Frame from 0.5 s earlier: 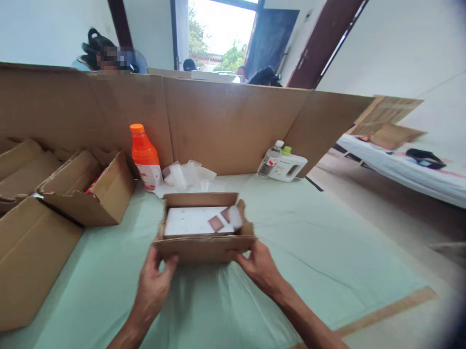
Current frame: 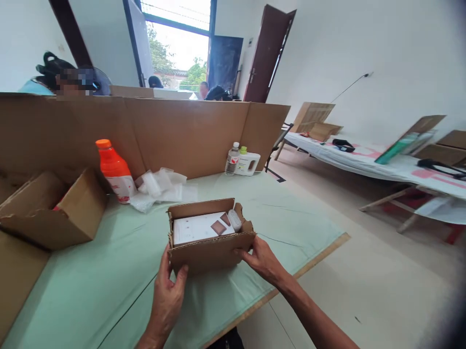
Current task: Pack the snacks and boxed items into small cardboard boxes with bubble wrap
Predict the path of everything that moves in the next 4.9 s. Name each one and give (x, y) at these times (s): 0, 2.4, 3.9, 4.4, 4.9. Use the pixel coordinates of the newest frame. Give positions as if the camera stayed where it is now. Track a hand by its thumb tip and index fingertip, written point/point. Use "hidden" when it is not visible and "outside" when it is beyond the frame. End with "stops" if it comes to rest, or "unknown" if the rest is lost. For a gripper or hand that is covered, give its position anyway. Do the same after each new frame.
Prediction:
cardboard box with white boxed item: (210, 236) (271, 172) stops
cardboard box with red and white snack bags: (58, 210) (58, 210) (174, 219) (177, 220) (180, 221)
bubble wrap strip: hidden hidden hidden (172, 182) (185, 157)
left hand: (183, 259)/(172, 243) (128, 253)/(130, 236) (149, 252)/(138, 239) unknown
right hand: (235, 248)/(238, 245) (213, 216)/(214, 211) (204, 226)/(199, 223) (172, 181)/(167, 180) (196, 156)/(197, 159)

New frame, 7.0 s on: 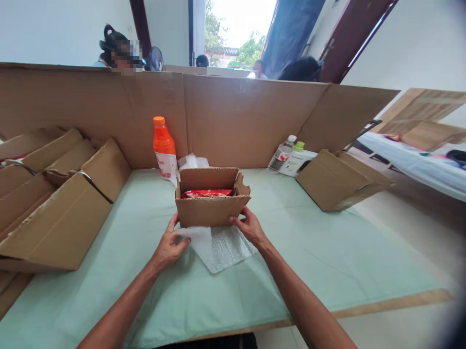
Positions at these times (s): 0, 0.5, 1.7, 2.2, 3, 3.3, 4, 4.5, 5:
cardboard box with red and white snack bags: (211, 199) (207, 187) (207, 187) (207, 187) (207, 187) (207, 187) (212, 185) stops
bubble wrap strip: (221, 246) (219, 275) (205, 256) (208, 258) (199, 284) (208, 281) (219, 175) (201, 198) (207, 196)
left hand: (188, 236)/(189, 235) (187, 302)/(195, 303) (196, 309)/(202, 285) (200, 292)/(204, 275) (196, 275)/(187, 260) (201, 272)/(192, 248) (187, 208)/(197, 204) (188, 205)/(196, 201) (184, 206)/(175, 192)
right hand: (232, 214)/(233, 204) (242, 236)/(243, 227) (217, 295)/(207, 293) (218, 292)/(210, 286) (211, 283)/(208, 272) (216, 280)/(215, 272) (226, 175)/(225, 174) (207, 192)/(211, 198) (243, 196)/(243, 189)

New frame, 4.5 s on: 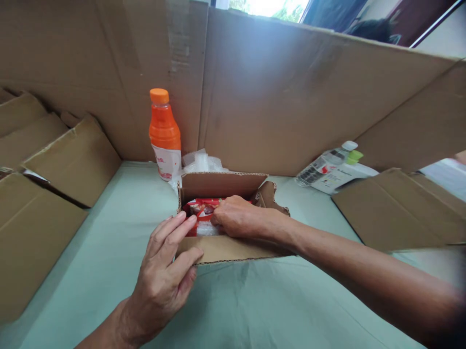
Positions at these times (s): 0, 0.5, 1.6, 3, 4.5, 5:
cardboard box with red and white snack bags: (229, 219) (227, 211) (219, 289) (458, 303) stops
cardboard box with red and gold snack bags: (36, 238) (36, 238) (36, 238) (36, 238) (106, 299) (195, 241)
left hand: (187, 255)/(203, 253) (183, 240)/(171, 213) unknown
right hand: (219, 219)/(223, 229) (275, 236)/(273, 220) outside/(291, 256) unknown

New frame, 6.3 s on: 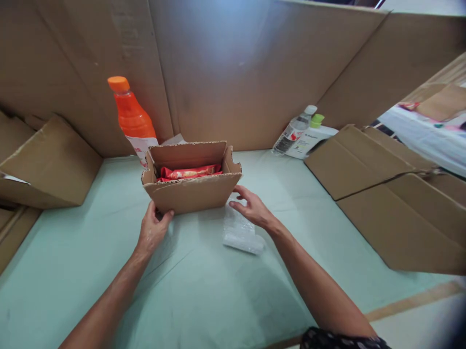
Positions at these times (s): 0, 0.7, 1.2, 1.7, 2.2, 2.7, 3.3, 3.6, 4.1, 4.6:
cardboard box with red and gold snack bags: (192, 178) (194, 182) (194, 182) (193, 175) (193, 169) stops
bubble wrap strip: (242, 231) (222, 265) (198, 283) (198, 283) (196, 283) (194, 269) (189, 277) (191, 272) (192, 281) (187, 282)
left hand: (172, 210)/(165, 200) (184, 239)/(174, 217) (173, 214)/(153, 195) unknown
right hand: (232, 203)/(226, 190) (246, 228)/(247, 219) (223, 226)/(218, 214) (221, 217)/(220, 196) (197, 251)/(188, 241) (222, 299)/(212, 285) (206, 331)/(197, 321) (204, 334)/(192, 326) (199, 332)/(191, 318) (200, 309)/(192, 294)

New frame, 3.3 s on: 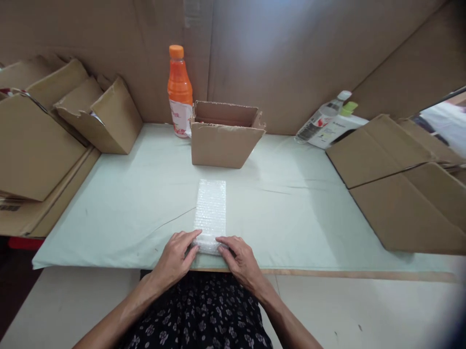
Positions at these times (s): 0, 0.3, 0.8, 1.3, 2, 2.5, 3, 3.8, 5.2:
cardboard box with red and gold snack bags: (225, 135) (225, 135) (225, 135) (225, 135) (225, 135) (227, 152) (224, 175) (220, 176) (367, 158)
bubble wrap strip: (210, 217) (212, 214) (213, 220) (209, 219) (237, 213) hidden hidden (218, 184) hidden
left hand: (196, 246)/(202, 232) (199, 239)/(203, 228) (202, 238)/(205, 226) (196, 226)/(194, 211) (212, 170)/(213, 149) (207, 157)/(219, 158) (192, 191)/(202, 185) (188, 193)/(180, 184) (337, 179)/(334, 164)
right hand: (222, 247)/(216, 240) (220, 249)/(212, 242) (216, 248)/(211, 238) (218, 236)/(213, 226) (244, 215)/(239, 214) unknown

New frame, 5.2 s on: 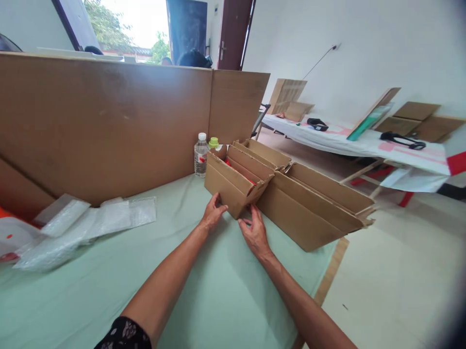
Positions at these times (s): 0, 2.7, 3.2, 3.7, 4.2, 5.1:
cardboard box with purple-edged white packs: hidden (77, 325) (88, 327) (99, 329) (71, 329) (56, 294)
bubble wrap strip: hidden hidden (104, 217) (76, 201) (183, 248) (189, 283)
left hand: (230, 207)/(223, 191) outside unknown

